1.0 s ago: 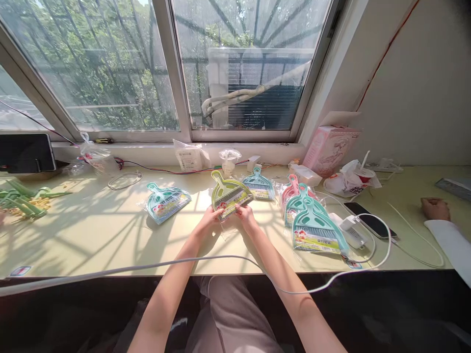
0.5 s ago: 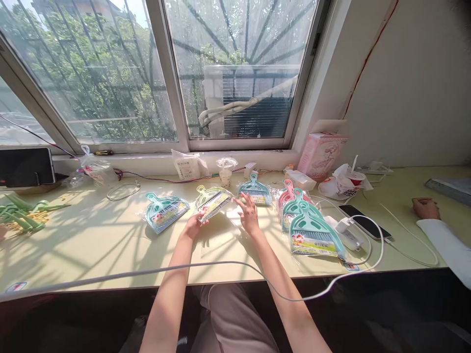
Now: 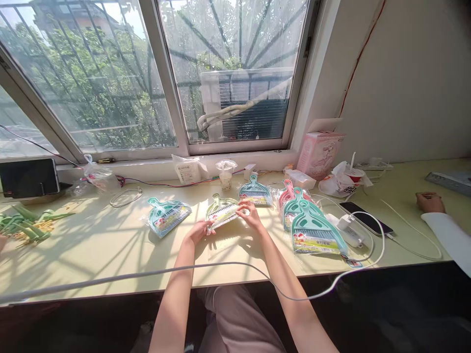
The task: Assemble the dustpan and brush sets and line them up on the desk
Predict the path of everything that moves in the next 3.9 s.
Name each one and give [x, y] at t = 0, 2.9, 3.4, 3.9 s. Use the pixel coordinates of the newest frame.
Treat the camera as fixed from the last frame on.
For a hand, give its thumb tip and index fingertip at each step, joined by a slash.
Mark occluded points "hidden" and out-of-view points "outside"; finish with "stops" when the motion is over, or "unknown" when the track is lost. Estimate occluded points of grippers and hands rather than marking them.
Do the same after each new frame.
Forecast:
bagged lime-green dustpan and brush set: [222, 211] [171, 218] stops
teal dustpan: [255, 191] hidden [225, 204] [217, 199]
teal hand brush: [255, 190] hidden [225, 204] [217, 199]
colorful label card of teal set: [256, 200] hidden [227, 217] [222, 209]
clear plastic bag of teal set: [255, 193] hidden [224, 207] [218, 203]

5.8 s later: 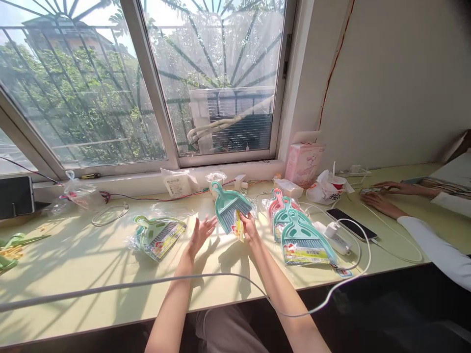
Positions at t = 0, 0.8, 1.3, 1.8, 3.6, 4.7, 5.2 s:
teal dustpan: [230, 207] [212, 216] [223, 225] [200, 218] [197, 217] [224, 237] [216, 223]
teal hand brush: [231, 209] [214, 218] [225, 221] [241, 217] [229, 234] [224, 236] [217, 225]
colorful label card of teal set: [238, 225] [287, 216] [287, 216] [287, 216] [287, 216] [287, 216] [282, 216]
left hand: [199, 211]/[211, 212] [206, 217]/[204, 215] [221, 225]/[223, 222] [187, 215]/[187, 225] [188, 215]/[189, 214] [220, 226]/[218, 228] [214, 225]/[207, 221]
right hand: [237, 211]/[239, 211] [259, 205]/[257, 203] [221, 220]/[226, 220] [240, 213]/[241, 213] [228, 215]/[231, 218] [232, 217]/[231, 218] [274, 225]/[269, 224]

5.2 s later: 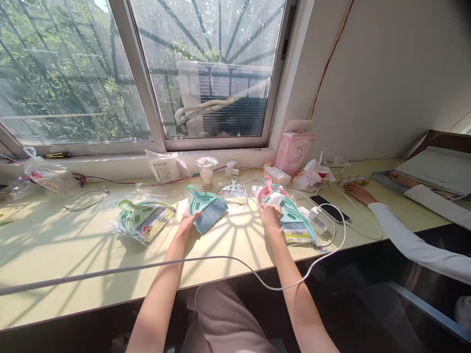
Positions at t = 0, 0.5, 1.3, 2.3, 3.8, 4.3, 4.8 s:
teal dustpan: [206, 208] [204, 206] [201, 203] [219, 197] hidden [222, 205] [219, 201]
teal hand brush: [208, 209] [205, 206] [202, 203] [219, 196] hidden [222, 205] [219, 201]
colorful label card of teal set: [273, 200] [211, 213] [207, 207] [225, 200] hidden [228, 206] [224, 205]
clear plastic bag of teal set: [149, 209] [149, 209] [149, 209] [178, 182] [191, 204] [187, 198] [206, 195]
right hand: [262, 209]/[258, 209] [213, 199]/[215, 200] [212, 203]/[215, 202] [223, 198]/[224, 201] unknown

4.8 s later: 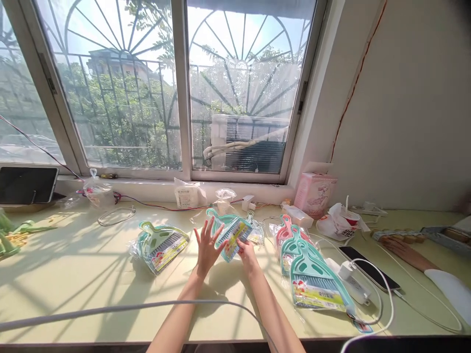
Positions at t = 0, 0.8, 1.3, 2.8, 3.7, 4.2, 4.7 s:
teal dustpan: [235, 234] [230, 226] [242, 226] [220, 224] [227, 235] [237, 230] [234, 229]
teal hand brush: [235, 233] [230, 225] [242, 225] [220, 223] [227, 234] [237, 229] [233, 228]
colorful label card of teal set: [239, 238] [233, 235] [245, 234] [223, 230] [228, 241] [236, 238] [234, 237]
clear plastic bag of teal set: [223, 226] [228, 225] [242, 226] [221, 229] [227, 238] [237, 234] [234, 232]
left hand: [223, 234]/[218, 224] [224, 233]/[214, 225] [242, 246]/[234, 232] [217, 236]/[215, 232] [226, 252]/[222, 247] [231, 246]/[215, 222] [229, 239]/[226, 229]

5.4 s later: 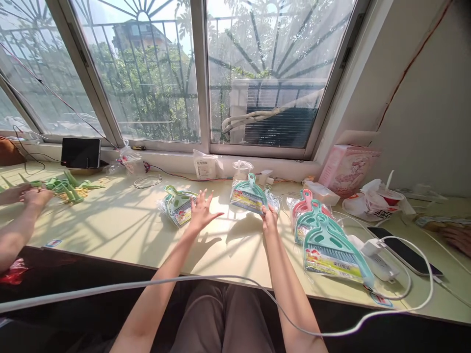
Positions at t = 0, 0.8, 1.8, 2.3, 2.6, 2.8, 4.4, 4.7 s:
teal dustpan: [250, 196] [204, 213] [179, 204] [180, 199] [183, 199] [184, 196] [204, 190] [204, 190]
teal hand brush: [250, 195] [204, 212] [179, 203] [180, 198] [183, 198] [184, 195] [204, 189] [204, 189]
colorful label card of teal set: [248, 204] [206, 223] [184, 211] [183, 208] [185, 206] [185, 203] [204, 199] [204, 199]
clear plastic bag of teal set: [249, 199] [205, 217] [180, 206] [181, 202] [183, 201] [185, 198] [203, 193] [203, 193]
lime-green dustpan: hidden [263, 201] [263, 201] [263, 201] [263, 201] [263, 201] [259, 204] [239, 203]
lime-green hand brush: hidden [264, 200] [264, 200] [264, 200] [264, 200] [264, 200] [259, 203] [240, 202]
colorful label card of green set: hidden [263, 208] [263, 208] [263, 208] [263, 208] [263, 208] [256, 209] [236, 205]
clear plastic bag of green set: hidden [263, 203] [263, 203] [263, 203] [263, 203] [263, 203] [259, 205] [239, 204]
left hand: [222, 208]/[214, 195] [182, 215]/[175, 214] [180, 218]/[177, 207] unknown
right hand: [259, 201]/[261, 196] [224, 211]/[226, 206] [204, 204]/[202, 199] [201, 204]/[199, 199] [199, 202]/[199, 199] [200, 200]/[202, 198] [249, 209]/[247, 209] [236, 208]/[229, 210]

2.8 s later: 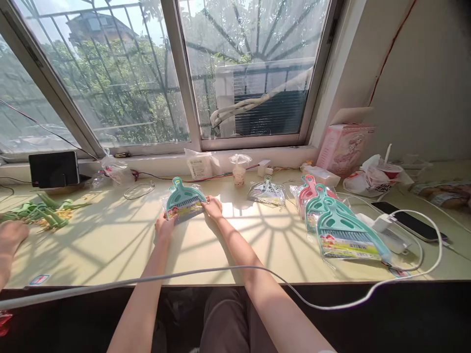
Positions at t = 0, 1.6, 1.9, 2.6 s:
teal dustpan: [183, 201] [205, 192] stops
teal hand brush: [183, 200] [205, 191] stops
colorful label card of teal set: [185, 209] [206, 202] stops
clear plastic bag of teal set: [184, 203] [205, 195] stops
lime-green dustpan: [266, 193] [263, 197] [243, 199] [232, 187]
lime-green hand brush: [266, 192] [263, 196] [243, 198] [233, 186]
colorful label card of green set: [266, 200] [260, 203] [240, 203] [237, 197]
clear plastic bag of green set: [266, 195] [263, 198] [244, 200] [234, 190]
left hand: [175, 214]/[172, 212] [242, 198]/[242, 199] [236, 188]/[237, 195] [225, 192]/[229, 193]
right hand: [200, 202]/[202, 200] [253, 203]/[251, 205] [241, 205]/[233, 208] [246, 199]/[243, 202]

